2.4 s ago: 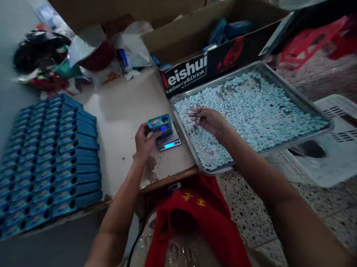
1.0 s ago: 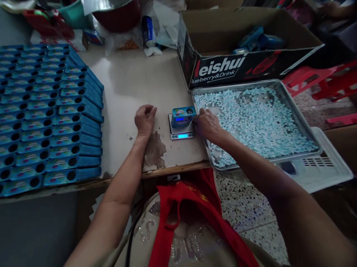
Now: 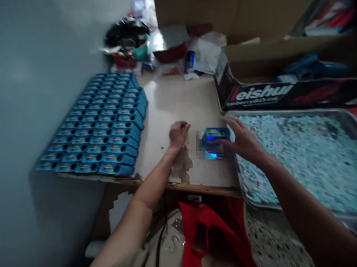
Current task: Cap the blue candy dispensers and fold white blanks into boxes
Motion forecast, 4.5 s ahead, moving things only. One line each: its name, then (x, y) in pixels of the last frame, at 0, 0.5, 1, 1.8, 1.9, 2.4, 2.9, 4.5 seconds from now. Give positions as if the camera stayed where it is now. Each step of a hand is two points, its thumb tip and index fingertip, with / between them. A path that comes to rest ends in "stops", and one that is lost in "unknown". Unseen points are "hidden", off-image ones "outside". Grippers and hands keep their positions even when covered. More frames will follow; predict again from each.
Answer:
blue candy dispenser: (216, 137) (153, 86) (137, 85) stops
small digital scale: (213, 150) (213, 150) (213, 150) (213, 150) (213, 150) (213, 150) (207, 137) (206, 74)
left hand: (188, 124)/(186, 124) (204, 141)/(201, 140) (199, 135)/(200, 131) (192, 128)/(192, 124) (192, 128)/(192, 124) (193, 126)/(193, 125) (206, 145)/(204, 124) (207, 87)/(203, 80)
right hand: (217, 140)/(217, 124) (152, 85)/(152, 80) unknown

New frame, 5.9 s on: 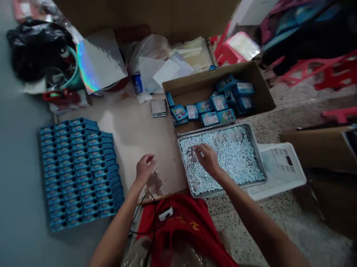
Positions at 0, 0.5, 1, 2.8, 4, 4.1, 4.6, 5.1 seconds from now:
metal bowl of blue caps: (112, 83) (112, 83) (112, 83) (112, 105) (147, 146) stops
right hand: (199, 152)/(195, 151) (196, 143)/(197, 141) unknown

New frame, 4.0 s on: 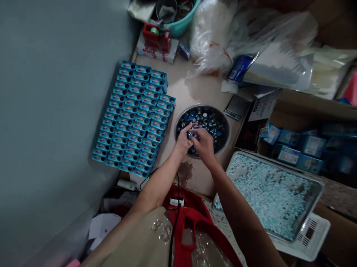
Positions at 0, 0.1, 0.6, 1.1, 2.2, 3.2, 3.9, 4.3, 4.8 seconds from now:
handful of blue caps: hidden (192, 133) (194, 132) hidden (127, 155) (133, 159) (138, 160) (132, 158) (135, 158)
right hand: (192, 136)/(190, 131) (196, 133)/(196, 129) (201, 139)/(195, 136) (193, 141)/(192, 141) (159, 145)/(159, 144) (158, 150)/(158, 150) (144, 155)/(142, 154) (155, 155)/(155, 155) (146, 155)/(147, 153)

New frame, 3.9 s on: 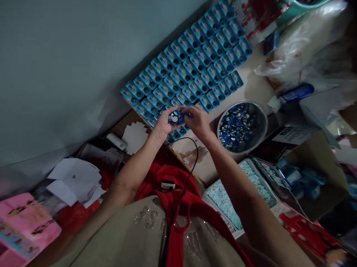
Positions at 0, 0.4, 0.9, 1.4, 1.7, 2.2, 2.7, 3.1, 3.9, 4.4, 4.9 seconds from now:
handful of blue caps: (176, 117) (172, 112) (174, 114) (170, 112) (170, 112) (171, 116) (166, 116) (165, 120) (162, 114) (173, 115) (177, 117)
round blue cap: hidden hidden (191, 116) (188, 131) (187, 127) hidden hidden hidden hidden hidden hidden
left hand: (178, 106)/(184, 105) (174, 101)/(180, 101) (173, 101)/(180, 99) (169, 100)/(176, 98) (169, 100)/(176, 99) (171, 106)/(178, 102) (165, 105)/(172, 103) (168, 109)/(174, 107) (161, 103)/(168, 101) (175, 104)/(182, 104) (179, 107)/(182, 108)
right hand: (188, 115)/(184, 113) (192, 122)/(190, 123) (186, 118)/(187, 116) (188, 128)/(186, 128) (185, 129)/(187, 127) (179, 117)/(180, 118) (180, 134)/(181, 132) (175, 123)/(176, 123) (174, 138)/(176, 136) (191, 115)/(191, 116) (185, 113)/(183, 110)

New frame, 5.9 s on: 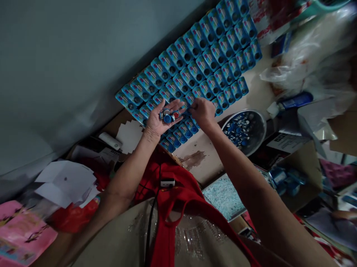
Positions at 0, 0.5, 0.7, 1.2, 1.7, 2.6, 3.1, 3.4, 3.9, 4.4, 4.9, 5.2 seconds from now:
handful of blue caps: (168, 116) (167, 117) (170, 120) (156, 118) (169, 123) (161, 118) (155, 120) (155, 119) (160, 120) (154, 115) (151, 118) (154, 119)
left hand: (165, 98)/(177, 98) (165, 102)/(176, 100) (170, 106)/(179, 106) (156, 104)/(165, 100) (173, 113)/(175, 112) (163, 104)/(171, 106) (154, 105)/(163, 104) (151, 104)/(161, 103) (156, 103)/(169, 102) (144, 101)/(154, 98) (154, 119)/(153, 107) (157, 117)/(157, 106)
right hand: (191, 109)/(193, 109) (180, 118)/(175, 114) (177, 122)/(173, 118) (185, 116)/(183, 114) (188, 115)/(185, 112) (176, 112)/(174, 111) (182, 121)/(180, 120) (180, 119)/(182, 114) (158, 121)/(159, 122) (175, 127)/(174, 126) (164, 120)/(162, 118) (162, 119)/(163, 119)

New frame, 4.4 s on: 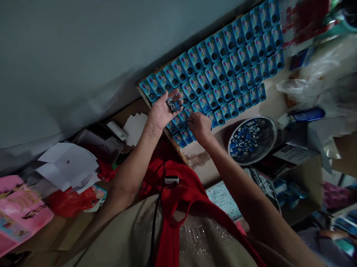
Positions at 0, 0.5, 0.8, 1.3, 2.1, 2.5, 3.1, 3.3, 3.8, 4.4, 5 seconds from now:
handful of blue caps: (174, 105) (172, 107) (174, 109) (168, 110) (156, 112) (153, 116) (159, 122) (155, 118) (157, 118) (152, 118) hidden
round blue cap: hidden (185, 105) (180, 110) (183, 120) hidden hidden hidden hidden hidden hidden hidden
left hand: (168, 89)/(177, 88) (174, 108)/(175, 96) (177, 107)/(178, 97) (167, 103)/(168, 102) (158, 105)/(155, 110) (152, 114)/(152, 112) (162, 116)/(158, 117) (155, 113)/(152, 114) (155, 113)/(153, 115) (149, 102)/(156, 108) (155, 104)/(168, 113)
right hand: (190, 121)/(189, 120) (183, 111)/(181, 109) (182, 110)/(183, 110) (183, 124)/(183, 120) (178, 126)/(176, 127) (178, 125)/(176, 120) (166, 117)/(166, 119) (168, 114)/(166, 114) (161, 116)/(159, 112) (175, 109)/(175, 106) (161, 125)/(155, 125)

